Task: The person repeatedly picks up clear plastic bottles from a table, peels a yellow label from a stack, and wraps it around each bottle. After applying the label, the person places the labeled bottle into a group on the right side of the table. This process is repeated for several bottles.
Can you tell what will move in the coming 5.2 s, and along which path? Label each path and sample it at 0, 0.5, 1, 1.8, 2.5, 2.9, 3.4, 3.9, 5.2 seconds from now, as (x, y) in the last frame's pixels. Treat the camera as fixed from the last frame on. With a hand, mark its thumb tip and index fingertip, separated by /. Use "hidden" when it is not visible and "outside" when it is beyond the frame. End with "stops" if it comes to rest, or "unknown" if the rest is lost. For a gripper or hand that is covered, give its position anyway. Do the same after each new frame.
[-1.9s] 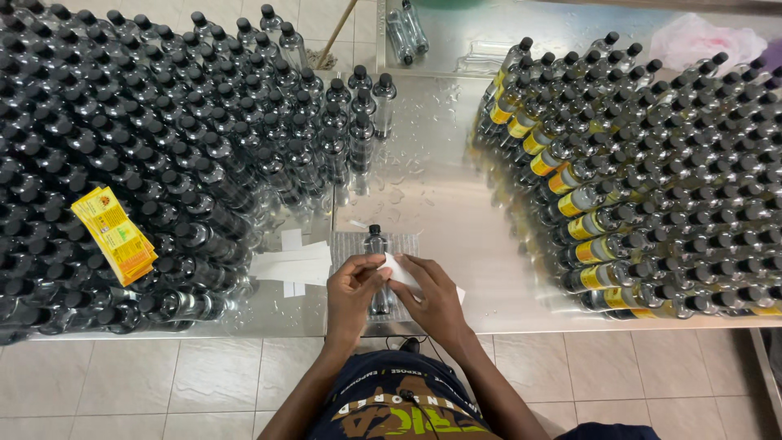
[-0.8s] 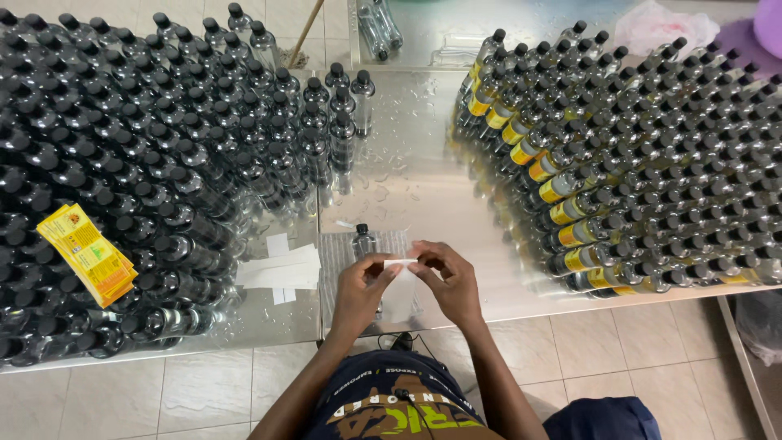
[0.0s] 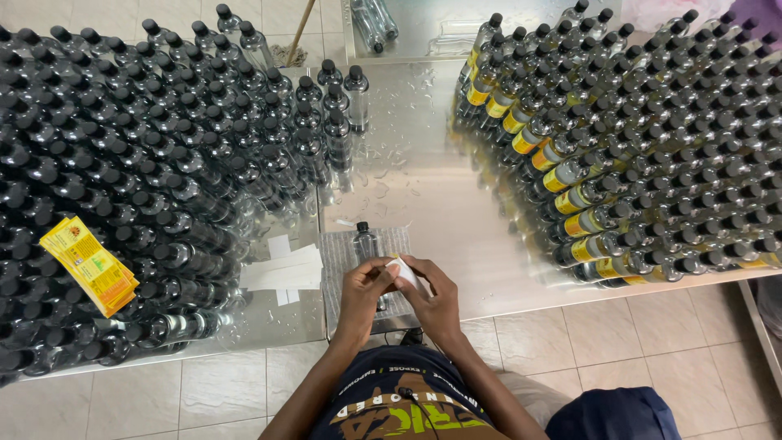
yellow label: (404, 273) (413, 276) (383, 270) (401, 263) (382, 266) (415, 258) (400, 256) (377, 249) (372, 271)
white label backing strip: (404, 273) (413, 276) (383, 270) (400, 266) (350, 268) (288, 274) (279, 275) stops
left hand: (396, 264)/(401, 260) (404, 273)/(406, 263) (372, 257)/(359, 235) (404, 290)/(397, 255) (331, 264)/(338, 260) (258, 278)/(258, 277) (395, 279)/(387, 258) (367, 252)/(366, 250) (366, 270)/(364, 275)
right hand: (393, 281)/(401, 257) (425, 265)/(417, 260) (435, 263)/(429, 260) (410, 258)/(408, 257) (403, 264)/(397, 259) (439, 251)/(432, 248) (426, 247)/(419, 242) (405, 261)/(399, 251) (379, 269)/(387, 269)

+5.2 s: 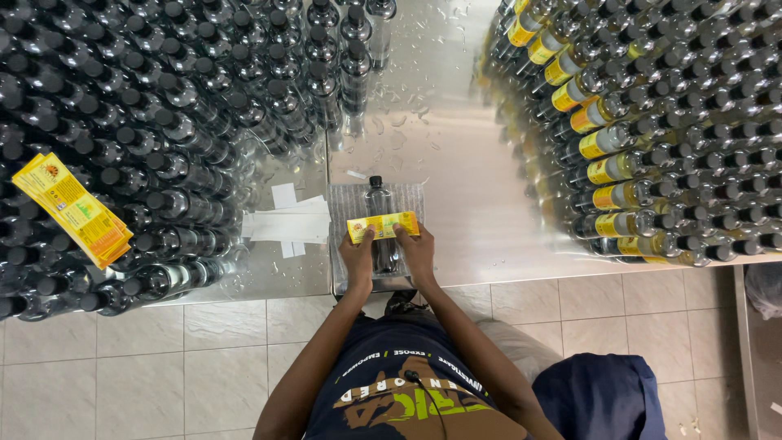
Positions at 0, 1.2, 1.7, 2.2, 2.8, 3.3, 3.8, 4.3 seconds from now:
clear plastic bottle with black cap: (381, 224) (381, 224) (381, 224) (381, 224) (384, 223) (380, 227) (380, 271) (409, 274)
yellow label: (382, 226) (383, 227) (381, 227) (379, 229) (384, 228) (384, 229) (394, 233) (417, 267)
left hand: (376, 225)/(373, 230) (373, 228)/(371, 229) (373, 228)/(370, 229) (378, 225)/(369, 225) (392, 261)/(361, 237) (346, 238)/(359, 228) (356, 188)/(366, 169) (396, 185)/(398, 187)
right hand: (391, 225)/(398, 225) (392, 225)/(397, 225) (391, 227)/(396, 226) (390, 227)/(395, 229) (389, 247)/(413, 230) (386, 264)/(395, 247) (433, 232)/(420, 228) (422, 205)/(399, 173)

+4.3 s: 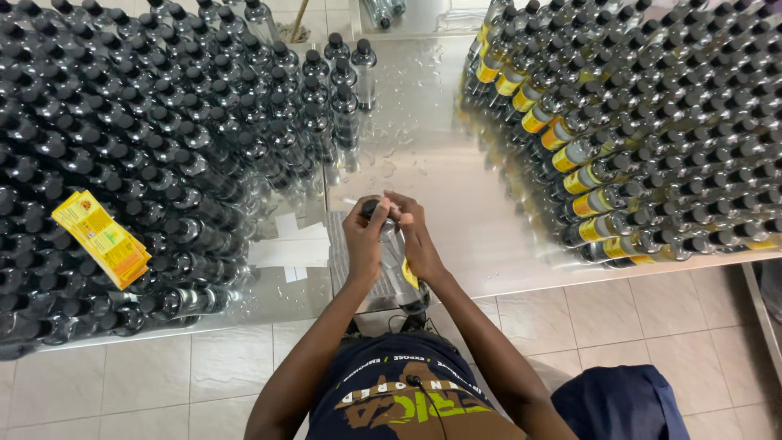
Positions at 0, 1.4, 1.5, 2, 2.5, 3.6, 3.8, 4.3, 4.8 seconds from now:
clear plastic bottle with black cap: (391, 254) (370, 246) (367, 243) (366, 236) (368, 236) (523, 224) (536, 198) (532, 145) (538, 141)
yellow label: (409, 274) (358, 264) (359, 256) (376, 242) (372, 240) (515, 231) (528, 202) (529, 146) (533, 145)
left hand: (385, 201)/(387, 203) (359, 208)/(382, 210) (350, 209)/(374, 211) (344, 210)/(374, 211) (345, 207)/(364, 212) (457, 281)/(443, 233) (415, 285)/(398, 250) (311, 313)/(293, 292) (138, 301)/(131, 293)
right hand: (408, 213)/(388, 192) (415, 272)/(371, 286) (400, 279)/(370, 289) (367, 286)/(392, 241) (372, 281)/(396, 238) (483, 236)/(509, 222) (504, 210)/(533, 197) (496, 173)/(534, 163) (346, 134)/(354, 110)

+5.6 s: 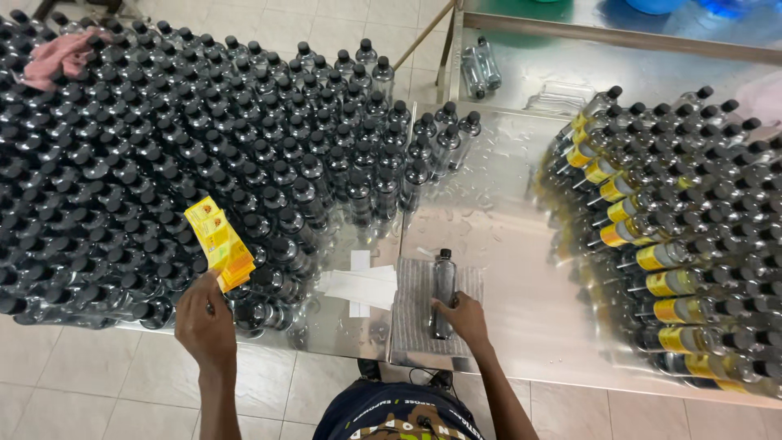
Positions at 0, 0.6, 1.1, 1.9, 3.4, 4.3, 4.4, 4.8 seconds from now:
yellow label: (215, 235) (466, 288) (492, 310) (517, 307) (419, 292) (423, 293) (422, 292) (411, 302)
white label backing strip: hidden hidden (493, 310) (518, 307) (420, 292) (423, 293) (422, 292) (407, 298)
left hand: (212, 281)/(214, 275) (428, 314)/(435, 309) (461, 307)/(453, 288) (514, 307)/(510, 295) (399, 273)/(385, 257) (401, 307)/(418, 305) (402, 304)/(418, 292) (406, 298)/(419, 287)
right hand: (431, 300)/(454, 310) (483, 282)/(464, 261) (500, 297)/(519, 264) (514, 320)/(526, 297) (488, 313)/(482, 310) (444, 294)/(440, 291) (437, 295)/(434, 292) (415, 302)/(411, 296)

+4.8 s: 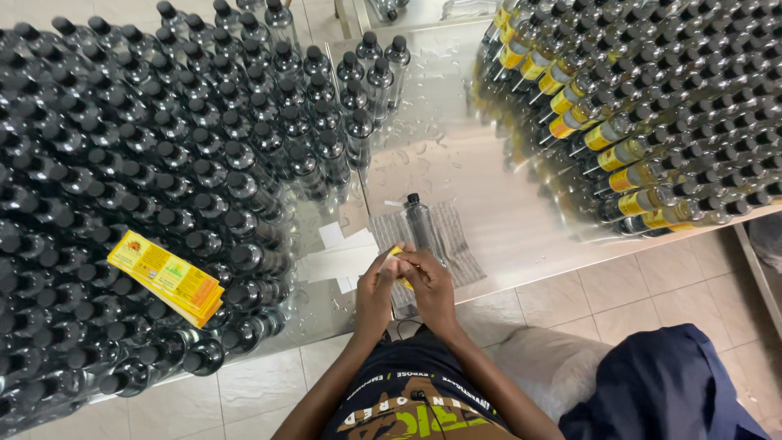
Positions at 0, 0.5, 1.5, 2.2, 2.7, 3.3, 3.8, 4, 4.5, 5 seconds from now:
yellow label: (400, 263) (408, 248) (458, 236) (431, 264) (426, 246) stops
white label backing strip: (395, 260) (341, 265) stops
left hand: (394, 262)/(402, 245) (309, 268)/(318, 260) (450, 242)/(443, 237) (424, 264)/(416, 270) (418, 244)/(415, 253) stops
right hand: (404, 262)/(398, 256) (448, 245)/(440, 243) (456, 246)/(451, 229) (444, 258)/(445, 263) (435, 242)/(441, 246) (433, 241)/(435, 249) (435, 240)/(437, 250) (435, 241)/(436, 248) (432, 243)/(434, 245) (429, 245)/(434, 244)

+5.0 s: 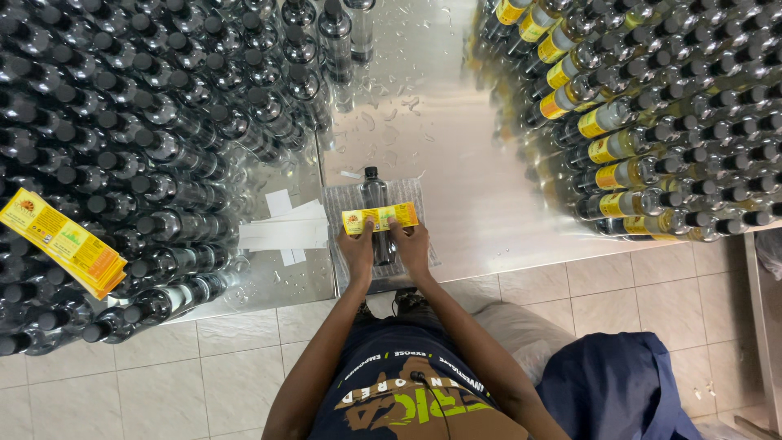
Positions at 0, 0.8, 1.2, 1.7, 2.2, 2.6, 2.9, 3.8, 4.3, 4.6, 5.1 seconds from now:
clear plastic bottle with black cap: (378, 214) (380, 215) (370, 240) (392, 264) (411, 263) (409, 231) (407, 237) (390, 244) (376, 237) (379, 230) (465, 209)
yellow label: (380, 219) (384, 218) (379, 230) (399, 255) (408, 269) (405, 240) (402, 223) (373, 235) (378, 224) (379, 212) (445, 205)
left hand: (372, 217)/(368, 222) (374, 246)/(359, 228) (327, 202)/(350, 195) (360, 193)/(372, 184) (387, 184)/(390, 183) (388, 176)/(381, 179) (356, 165)/(352, 173) (354, 190)/(379, 177) (335, 179)/(371, 176) (338, 180)/(363, 172) (454, 225)/(416, 173)
right hand: (387, 219)/(396, 217) (375, 248)/(396, 231) (387, 276)/(390, 245) (447, 223)/(434, 218) (410, 218)/(397, 173) (384, 223)/(400, 164) (399, 248)/(441, 188) (394, 281)/(390, 257) (376, 277)/(410, 221) (388, 256)/(406, 220) (432, 255)/(455, 205)

